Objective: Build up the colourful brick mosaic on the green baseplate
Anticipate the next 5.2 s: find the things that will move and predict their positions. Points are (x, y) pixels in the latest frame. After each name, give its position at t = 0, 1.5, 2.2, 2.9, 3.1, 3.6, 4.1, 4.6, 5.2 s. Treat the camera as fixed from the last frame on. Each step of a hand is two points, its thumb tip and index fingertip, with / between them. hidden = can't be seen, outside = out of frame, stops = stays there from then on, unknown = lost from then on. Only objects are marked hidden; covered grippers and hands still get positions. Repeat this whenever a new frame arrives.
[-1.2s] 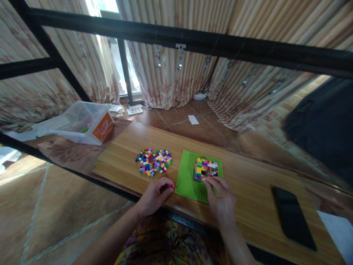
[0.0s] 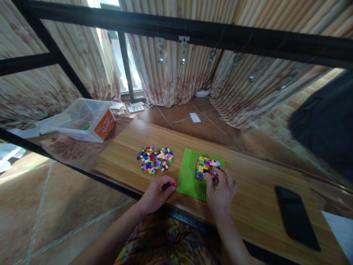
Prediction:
right hand: (207, 174)/(213, 168) (176, 183)/(172, 186) (213, 182)/(210, 180) (211, 182)/(210, 181) (212, 182)/(211, 181) (211, 177)/(213, 178) (211, 176)/(212, 179) (189, 189)/(186, 187) (178, 187)/(173, 191)

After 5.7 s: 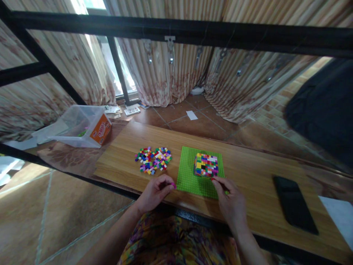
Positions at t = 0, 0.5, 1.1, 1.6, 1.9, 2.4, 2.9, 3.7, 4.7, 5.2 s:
small magenta brick: (175, 186) (176, 185) (175, 185) (175, 184) (175, 184) (176, 188) (189, 184) (214, 171) (211, 174) hidden
right hand: (215, 182)/(213, 180) (210, 176)/(209, 175) (216, 176)/(215, 174) (212, 172)/(211, 175) (212, 173)/(211, 175) (179, 192)/(178, 187) (193, 186)/(189, 183) (216, 173)/(216, 172) (213, 177)/(210, 173) (168, 160)/(166, 153)

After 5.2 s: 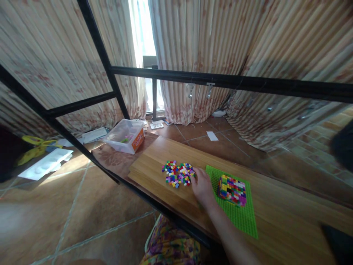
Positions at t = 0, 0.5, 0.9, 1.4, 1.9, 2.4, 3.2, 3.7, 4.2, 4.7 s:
small light blue brick: hidden hidden hidden (190, 164) (209, 190) (241, 216) (242, 201) (239, 197) (237, 196) hidden
right hand: (192, 176)/(190, 169) (186, 171)/(182, 167) (186, 167)/(184, 165) (189, 166)/(187, 164) (211, 194)/(207, 186) (242, 217)/(238, 210) (244, 202)/(240, 200) (240, 199)/(239, 198) (238, 198)/(237, 196) (247, 206)/(244, 203)

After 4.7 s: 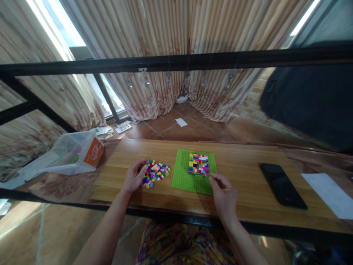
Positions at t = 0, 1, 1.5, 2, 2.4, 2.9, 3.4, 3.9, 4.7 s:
small yellow brick: hidden (168, 175) (173, 191) (187, 186) (198, 182) (210, 178) (205, 171) (206, 172) hidden
small magenta brick: hidden hidden hidden (186, 203) (191, 206) (176, 187) (177, 188) (178, 189) (179, 192)
left hand: (147, 166)/(148, 161) (141, 165)/(141, 159) (175, 196)/(178, 198) (188, 206)/(190, 210) (191, 209)/(192, 215) (177, 191)/(179, 192) (177, 192)/(178, 193) (177, 192)/(179, 194) (181, 197)/(182, 198)
right hand: (212, 178)/(210, 176) (169, 178)/(169, 177) (175, 198)/(175, 200) (187, 204)/(184, 206) (194, 205)/(191, 211) (211, 180)/(209, 178) (206, 172)/(206, 172) (205, 170)/(208, 170) (181, 194)/(178, 195)

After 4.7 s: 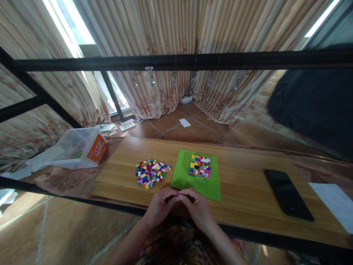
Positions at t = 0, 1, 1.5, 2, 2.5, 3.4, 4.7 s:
green baseplate with brick mosaic: (197, 173) (197, 173) (197, 173) (197, 173) (198, 177) (194, 187) (193, 187)
small magenta brick: (179, 194) (211, 176) (208, 175) hidden hidden hidden hidden
left hand: (181, 199)/(182, 199) (181, 200)/(181, 202) (181, 201)/(181, 202) (180, 199)/(180, 202) (179, 199)/(180, 201) (177, 192)/(177, 194) (196, 195)/(186, 174)
right hand: (180, 195)/(177, 196) (210, 176)/(210, 176) (209, 175)/(210, 175) (212, 163)/(213, 161) (199, 176)/(202, 160) (196, 197)/(205, 179) (199, 168)/(196, 168)

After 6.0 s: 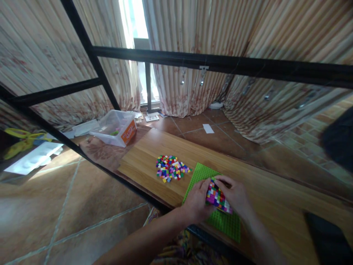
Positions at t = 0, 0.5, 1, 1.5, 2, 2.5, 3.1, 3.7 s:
small dark green brick: hidden (182, 175) (200, 189) (205, 193) (212, 199) (215, 182) (213, 181) hidden
left hand: (216, 209)/(215, 181) (181, 178)/(184, 174) (201, 190)/(199, 190) (212, 200)/(206, 205) (217, 201)/(212, 206) (205, 182)/(207, 179) (210, 189)/(212, 181) (213, 191)/(213, 180)
right hand: (216, 180)/(213, 179) (241, 197)/(240, 196) (216, 203)/(213, 195) (208, 205)/(204, 204) (214, 204)/(210, 200) (218, 184)/(216, 183) (216, 182)/(216, 183) (215, 179)/(214, 178)

